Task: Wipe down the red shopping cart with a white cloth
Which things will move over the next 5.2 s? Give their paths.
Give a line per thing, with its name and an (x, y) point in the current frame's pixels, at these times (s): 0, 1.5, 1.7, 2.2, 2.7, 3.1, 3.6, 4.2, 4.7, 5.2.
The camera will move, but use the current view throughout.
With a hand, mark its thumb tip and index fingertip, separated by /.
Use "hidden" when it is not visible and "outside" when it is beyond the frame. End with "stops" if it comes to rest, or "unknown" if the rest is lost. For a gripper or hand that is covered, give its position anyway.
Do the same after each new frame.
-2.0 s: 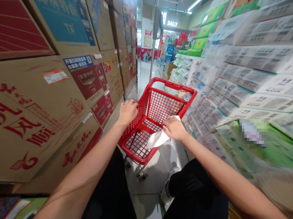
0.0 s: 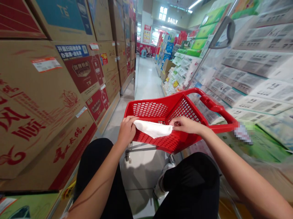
red shopping cart: (170, 120) (171, 120) (170, 120) (171, 119) (166, 116) (168, 115) (166, 115) (162, 114) stops
white cloth: (153, 129) (167, 132) (180, 131) (165, 131) (188, 126) (162, 128) (184, 124) (188, 123) (157, 126) (184, 122)
left hand: (134, 123)/(140, 119) (139, 124)/(139, 120) (141, 123)/(138, 125) (141, 122)/(140, 126) (140, 121)/(138, 126) (139, 120)/(138, 124) (142, 120)/(141, 125) (136, 119)/(135, 124) (135, 119)/(135, 124) (140, 123)/(137, 124)
right hand: (173, 128)/(171, 128) (145, 127)/(152, 127) (165, 123)/(172, 127) (149, 122)/(152, 125) (178, 118)/(181, 122) (148, 122)/(151, 124) (170, 118)/(172, 121) (178, 116)/(180, 119) (141, 120)/(144, 123) (174, 116)/(176, 119)

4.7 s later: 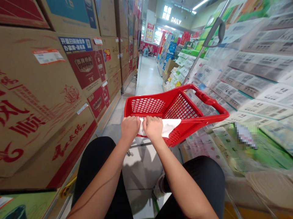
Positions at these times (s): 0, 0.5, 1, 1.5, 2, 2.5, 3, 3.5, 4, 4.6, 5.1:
white cloth: (161, 127) (189, 124) (175, 127) (187, 125) (158, 128) (167, 129) (180, 126) (155, 129) (193, 125) (161, 127) (161, 125)
left hand: (139, 118)/(138, 123) (144, 123)/(141, 124) (145, 125)/(141, 125) (142, 128)/(136, 127) (138, 127)/(134, 126) (143, 128)/(137, 128) (138, 128)/(132, 128) (139, 125)/(138, 127) (139, 127)/(133, 127) (138, 125)/(135, 126) (139, 124)/(137, 125)
right hand: (146, 120)/(148, 123) (179, 117)/(181, 120) (167, 120)/(171, 122) (176, 119)/(177, 122) (152, 123)/(156, 124) (155, 123)/(157, 124) (170, 121)/(173, 123) (140, 123)/(142, 126) (183, 116)/(185, 120) (155, 118)/(159, 122) (152, 117)/(153, 120)

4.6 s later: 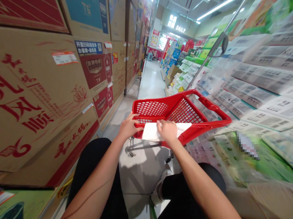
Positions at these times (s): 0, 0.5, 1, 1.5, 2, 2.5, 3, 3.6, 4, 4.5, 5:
white cloth: (165, 131) (165, 129) (182, 126) (158, 129) (190, 129) (168, 131) (159, 130) (188, 129) (157, 131) (176, 130) (182, 129)
right hand: (159, 122)/(162, 126) (156, 121)/(157, 124) (174, 119)/(176, 119) (147, 124)/(150, 125) (180, 123)/(180, 125) (162, 125)/(164, 126) (149, 125)/(152, 126) (176, 124)/(178, 126) (149, 127)/(152, 127) (166, 123)/(167, 125) (176, 123)/(178, 126)

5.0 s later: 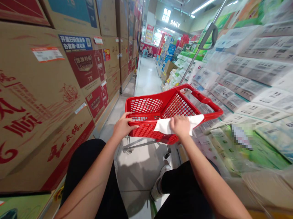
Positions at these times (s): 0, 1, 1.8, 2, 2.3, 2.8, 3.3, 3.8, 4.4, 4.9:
red shopping cart: (165, 114) (166, 115) (170, 116) (173, 116) (171, 117) (171, 115) (169, 116) (173, 116) (170, 117) (164, 117)
white cloth: (179, 125) (197, 123) (196, 126) (168, 130) (164, 130) (163, 128) (190, 124) (156, 128) (163, 129) (198, 126)
left hand: (138, 126)/(132, 127) (139, 128)/(132, 128) (143, 128)/(138, 128) (145, 128)/(141, 129) (141, 126)/(136, 127) (143, 126)/(140, 127) (145, 126)/(137, 126) (144, 126)/(142, 126) (142, 128)/(136, 128) (135, 126)/(127, 127)
right hand: (172, 119)/(174, 122) (190, 118)/(190, 121) (190, 118)/(190, 121) (160, 124)/(162, 125) (159, 126)/(164, 125) (153, 121)/(156, 123) (184, 118)/(186, 121) (145, 123)/(148, 125) (156, 121)/(158, 124) (195, 119)/(195, 122)

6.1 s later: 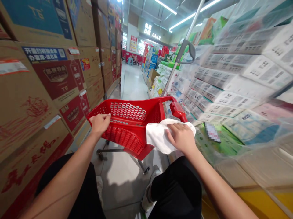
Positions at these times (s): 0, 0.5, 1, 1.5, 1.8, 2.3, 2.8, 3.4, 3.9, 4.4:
red shopping cart: (137, 125) (131, 124) (128, 122) (130, 120) (130, 118) (132, 118) (134, 119) (135, 117) (133, 117) (132, 117)
white cloth: (166, 135) (161, 132) (160, 124) (150, 128) (143, 129) (141, 125) (153, 125) (144, 121) (147, 121) (149, 122)
left hand: (110, 115)/(110, 121) (125, 116)/(123, 119) (136, 123)/(134, 130) (114, 119)/(120, 124) (122, 123)/(117, 125) (115, 115)/(114, 120) (118, 117)/(117, 118) (122, 118)/(118, 120) (126, 120)/(120, 120) (128, 119)/(119, 121)
right hand: (167, 131)/(168, 128) (172, 134)/(166, 122) (169, 118)/(168, 108) (156, 120)/(151, 111) (139, 123)/(140, 112) (127, 120)/(131, 111) (153, 111)/(155, 115) (133, 113)/(137, 111) (139, 113)/(142, 112) (135, 105)/(143, 112)

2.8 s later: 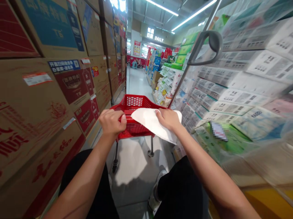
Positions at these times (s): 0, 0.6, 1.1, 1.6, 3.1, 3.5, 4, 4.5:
white cloth: (157, 123) (148, 120) (151, 120) (153, 121) (148, 121) (160, 120) (154, 117) (158, 117)
left hand: (125, 116)/(124, 118) (128, 117)/(124, 119) (131, 118)/(126, 119) (133, 118)/(126, 120) (124, 114)/(120, 121) (123, 114)/(122, 118) (127, 112)/(125, 120) (124, 114)/(124, 117)
right hand: (156, 110)/(158, 114) (137, 113)/(141, 111) (143, 112)/(146, 111) (139, 105)/(146, 111) (142, 111)/(147, 113) (160, 112)/(164, 115) (136, 112)/(137, 110) (154, 109)/(156, 110)

